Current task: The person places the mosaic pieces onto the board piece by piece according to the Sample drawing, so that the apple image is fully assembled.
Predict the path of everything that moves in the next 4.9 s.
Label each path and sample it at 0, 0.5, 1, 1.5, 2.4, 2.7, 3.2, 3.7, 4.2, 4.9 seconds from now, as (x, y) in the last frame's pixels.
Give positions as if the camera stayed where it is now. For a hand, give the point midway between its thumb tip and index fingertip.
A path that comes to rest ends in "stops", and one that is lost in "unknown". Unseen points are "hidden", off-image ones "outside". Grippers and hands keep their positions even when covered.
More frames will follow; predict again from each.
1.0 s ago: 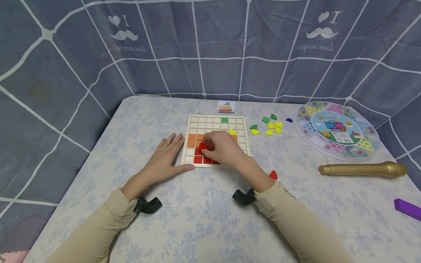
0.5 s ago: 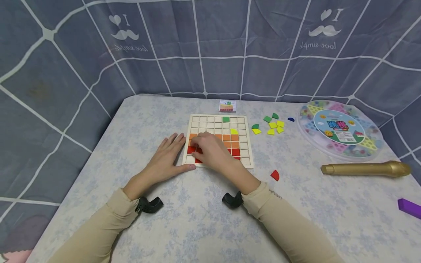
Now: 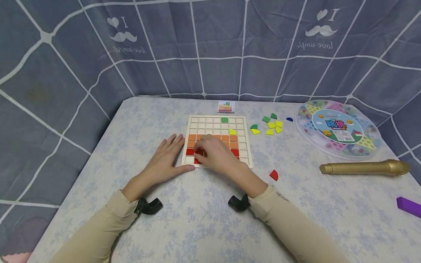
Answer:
red quarter-circle tile: (274, 175) (274, 175) (274, 175) (274, 175) (271, 169) (268, 166) (259, 162) (211, 155) (201, 157) (189, 159)
right hand: (193, 154) (226, 154) (258, 161) (268, 174) (269, 172) (264, 170) (253, 163) (207, 156) (187, 161) (184, 162)

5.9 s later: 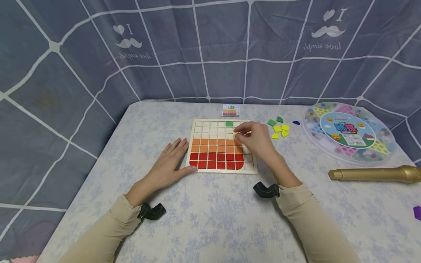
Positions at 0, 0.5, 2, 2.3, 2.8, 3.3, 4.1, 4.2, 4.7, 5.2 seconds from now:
yellow quarter-circle tile: (260, 135) (260, 135) (228, 130) (212, 132) (198, 135) stops
right hand: (234, 133) (259, 134) (225, 128) (209, 130) (194, 132) (198, 132) (251, 121) (260, 120) (274, 127) (274, 126)

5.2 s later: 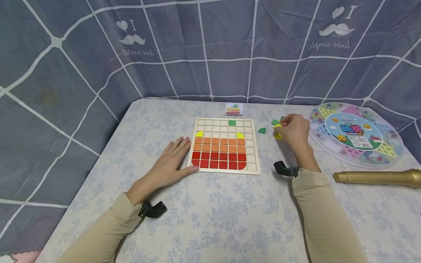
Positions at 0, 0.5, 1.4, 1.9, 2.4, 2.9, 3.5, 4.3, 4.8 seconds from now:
yellow square tile: (277, 126) (257, 124) (232, 135) stops
yellow square tile: (290, 128) (290, 128) (290, 128) (290, 128) hidden hidden (288, 127) (241, 126) (213, 132)
right hand: (278, 126) (255, 123) (231, 136) (231, 134) (269, 120) (283, 127) (287, 125) (237, 125) (208, 132)

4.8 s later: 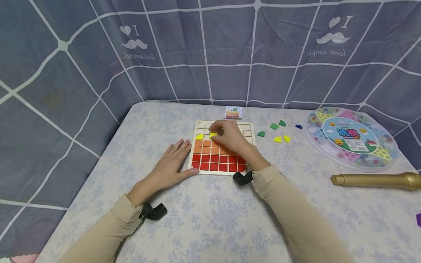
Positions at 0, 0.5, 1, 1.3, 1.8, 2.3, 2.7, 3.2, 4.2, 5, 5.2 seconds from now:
yellow quarter-circle tile: (278, 140) (278, 140) (278, 140) (278, 140) (276, 140) (277, 139) (273, 138) (256, 134) (216, 136) stops
right hand: (208, 134) (204, 137) (225, 134) (254, 126) (274, 136) (276, 140) (273, 140) (258, 133) (217, 135) (215, 136) (219, 134)

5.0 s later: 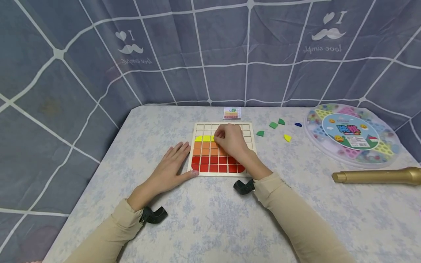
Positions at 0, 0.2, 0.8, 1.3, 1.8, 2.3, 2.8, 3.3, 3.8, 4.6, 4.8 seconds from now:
yellow quarter-circle tile: (287, 137) (287, 137) (286, 137) (284, 137) (275, 131) (252, 132) (232, 135) (223, 138) stops
right hand: (213, 137) (218, 135) (268, 127) (286, 137) (274, 132) (252, 130) (229, 132) (221, 136) (247, 127) (257, 134) (256, 129)

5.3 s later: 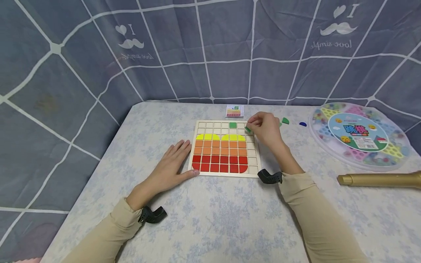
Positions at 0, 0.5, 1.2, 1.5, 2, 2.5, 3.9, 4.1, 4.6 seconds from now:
green quarter-circle tile: (249, 131) (234, 131) stops
green square tile: (280, 124) (280, 124) (280, 124) (279, 125) (276, 125) (263, 125) (224, 131) stops
right hand: (247, 124) (234, 127) (241, 124) (268, 117) (275, 123) (261, 122) (224, 131) (231, 126) (275, 114)

